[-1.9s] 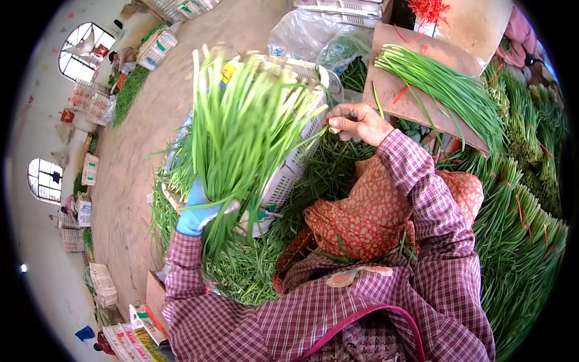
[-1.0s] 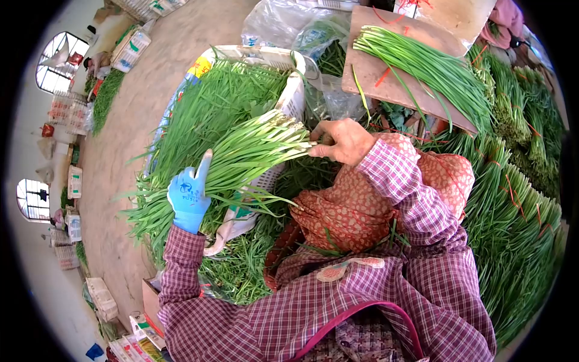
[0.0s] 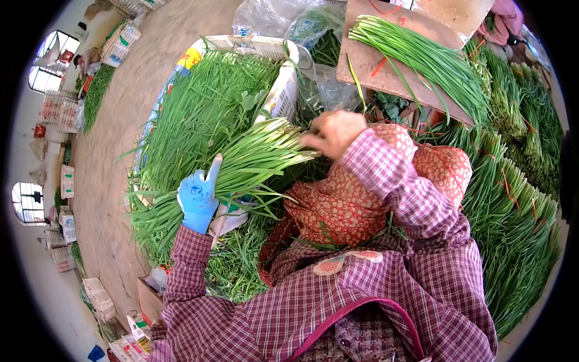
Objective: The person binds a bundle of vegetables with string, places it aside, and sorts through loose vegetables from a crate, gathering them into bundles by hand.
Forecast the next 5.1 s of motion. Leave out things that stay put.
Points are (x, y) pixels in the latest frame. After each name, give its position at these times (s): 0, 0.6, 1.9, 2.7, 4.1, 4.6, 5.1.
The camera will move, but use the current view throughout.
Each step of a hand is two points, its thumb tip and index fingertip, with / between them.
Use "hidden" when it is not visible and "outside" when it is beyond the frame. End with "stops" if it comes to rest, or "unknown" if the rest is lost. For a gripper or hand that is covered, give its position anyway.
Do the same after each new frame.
bunch of green garlic chives: (239, 167) (241, 171) (245, 173) (243, 172) (239, 171) (246, 180) (250, 175)
left hand: (206, 191)/(219, 155) (210, 193)/(224, 159) (220, 194)/(228, 160) (223, 193)/(227, 158) (203, 195)/(214, 162) (204, 190)/(219, 164) (211, 183)/(231, 159)
right hand: (303, 144)/(323, 138) (329, 120)/(337, 115) (328, 124)/(333, 117) (268, 137)/(270, 135) (354, 113)/(360, 112) (268, 137)/(265, 129) (258, 106)/(256, 104)

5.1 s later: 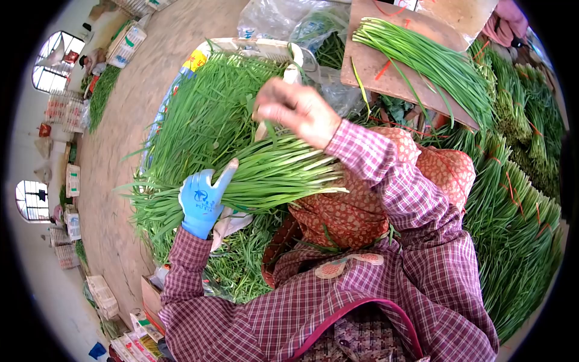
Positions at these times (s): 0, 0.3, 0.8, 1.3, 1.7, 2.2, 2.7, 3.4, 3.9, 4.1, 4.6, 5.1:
bunch of green garlic chives: (253, 178) (245, 164) (241, 146) (250, 153) (256, 151) (250, 160) (240, 155) (221, 140) (294, 124) (330, 115) (349, 134) (346, 136)
left hand: (216, 186)/(235, 163) (228, 188)/(215, 158) (243, 202)/(234, 174) (249, 211)/(242, 180) (253, 211)/(247, 179) (242, 213)/(241, 186) (231, 203)/(230, 185) (218, 173)/(228, 168) (314, 170)/(310, 149) (376, 177)/(364, 152) (279, 223)/(300, 175) (247, 129)/(294, 87)
right hand: (260, 112)/(259, 109) (347, 66)/(340, 68) (312, 85)/(322, 78) (370, 58)/(379, 55) (331, 91)/(334, 81) (336, 103)/(341, 91) (372, 77)/(381, 70) (322, 222)/(320, 197) (312, 56)/(298, 63) (353, 50)/(322, 58) (369, 79)/(333, 79) (353, 86)/(318, 88)

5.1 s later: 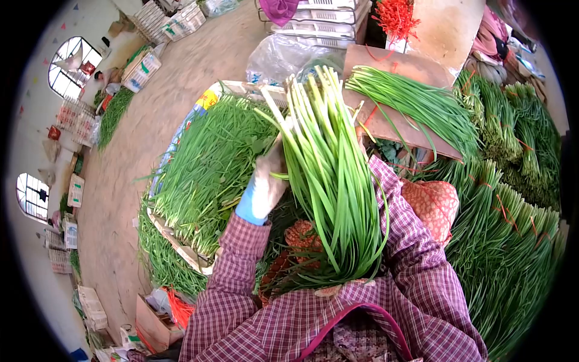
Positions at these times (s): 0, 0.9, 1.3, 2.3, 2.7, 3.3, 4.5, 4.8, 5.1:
bunch of green garlic chives: (333, 172) (316, 180) (317, 183) (252, 166) (261, 168) (272, 188) (234, 134) (187, 107) (152, 122)
left hand: (255, 163)/(292, 132) (273, 128)/(275, 112) (259, 126)/(264, 112) (194, 121)/(195, 94) (181, 125)/(184, 105) (210, 135)/(236, 100) (162, 57)/(181, 48) (99, 53)/(104, 40) (231, 91)/(219, 62)
right hand: (340, 131)/(313, 132) (286, 114)/(282, 101) (288, 117)/(285, 106) (223, 135)/(225, 114) (258, 92)/(267, 77) (213, 125)/(223, 91) (258, 150)/(266, 83) (335, 163)/(338, 152) (333, 157)/(332, 144)

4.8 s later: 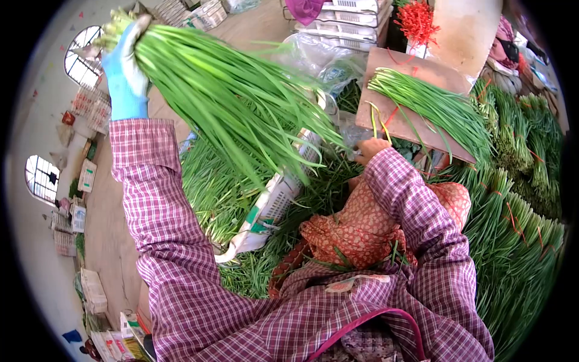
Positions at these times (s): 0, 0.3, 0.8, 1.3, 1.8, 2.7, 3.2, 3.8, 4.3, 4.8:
bunch of green garlic chives: (217, 91) (187, 98) (282, 179) (288, 179) (287, 181) (289, 183) (285, 192) (285, 181) (258, 112) (453, 23)
left hand: (133, 30)/(139, 18) (265, 76)/(257, 48) (349, 204)/(360, 196) (352, 207)/(353, 198) (348, 206)/(345, 196) (349, 209)/(357, 203) (350, 216)/(356, 199) (347, 209)/(352, 203) (285, 109)/(276, 80) outside
right hand: (355, 159)/(358, 149) (354, 152)/(353, 140) (346, 168)/(345, 161) (299, 165)/(302, 161) (312, 154)/(313, 152) (339, 149)/(342, 143) (286, 177)/(292, 172) (327, 121)/(328, 123) (319, 154)/(340, 90) (478, 31)/(503, 10)

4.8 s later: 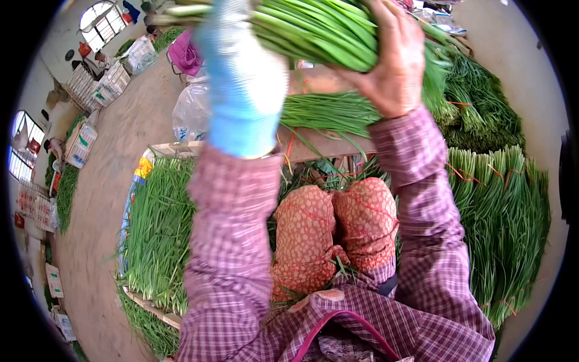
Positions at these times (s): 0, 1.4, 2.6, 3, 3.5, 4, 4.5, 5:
bunch of green garlic chives: (317, 27) (327, 117) (319, 126) stops
single garlic chive stalk: hidden hidden (260, 135) (173, 154) (182, 147) (243, 159) (271, 154) (321, 89)
left hand: outside (293, 127)/(290, 89) (222, 154)/(223, 151) (128, 152)/(135, 145) (170, 129)/(183, 127) (230, 138)/(237, 134) (247, 147)/(246, 145) (255, 168)/(253, 165)
right hand: (336, 29)/outside (298, 129)/(289, 90) (297, 129)/(290, 94) (295, 137)/(289, 96) (300, 144)/(290, 111) (298, 153)/(291, 120) (255, 146)/(253, 137) (338, 58)/(315, 60)

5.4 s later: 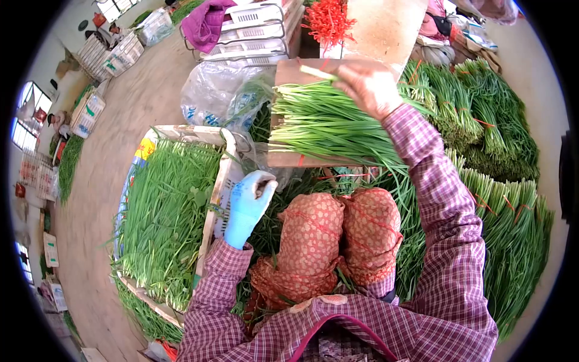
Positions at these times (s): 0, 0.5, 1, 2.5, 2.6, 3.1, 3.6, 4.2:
broad-leaved weed sprig: (199, 196) (199, 196) (199, 196) (162, 162) (160, 167) (78, 226) hidden hidden
left hand: (272, 183)/(271, 179) (293, 180)/(288, 172) (167, 240)/(165, 235) (162, 298)/(151, 298) (158, 298)/(143, 298) (150, 296)/(136, 295) stops
right hand: (333, 84)/(339, 75) (313, 117)/(314, 103) (263, 154)/(260, 144) (130, 155)/(137, 150) (121, 161)/(131, 156) (90, 224)/(89, 208) (130, 244)/(121, 239) (141, 242)/(130, 236)

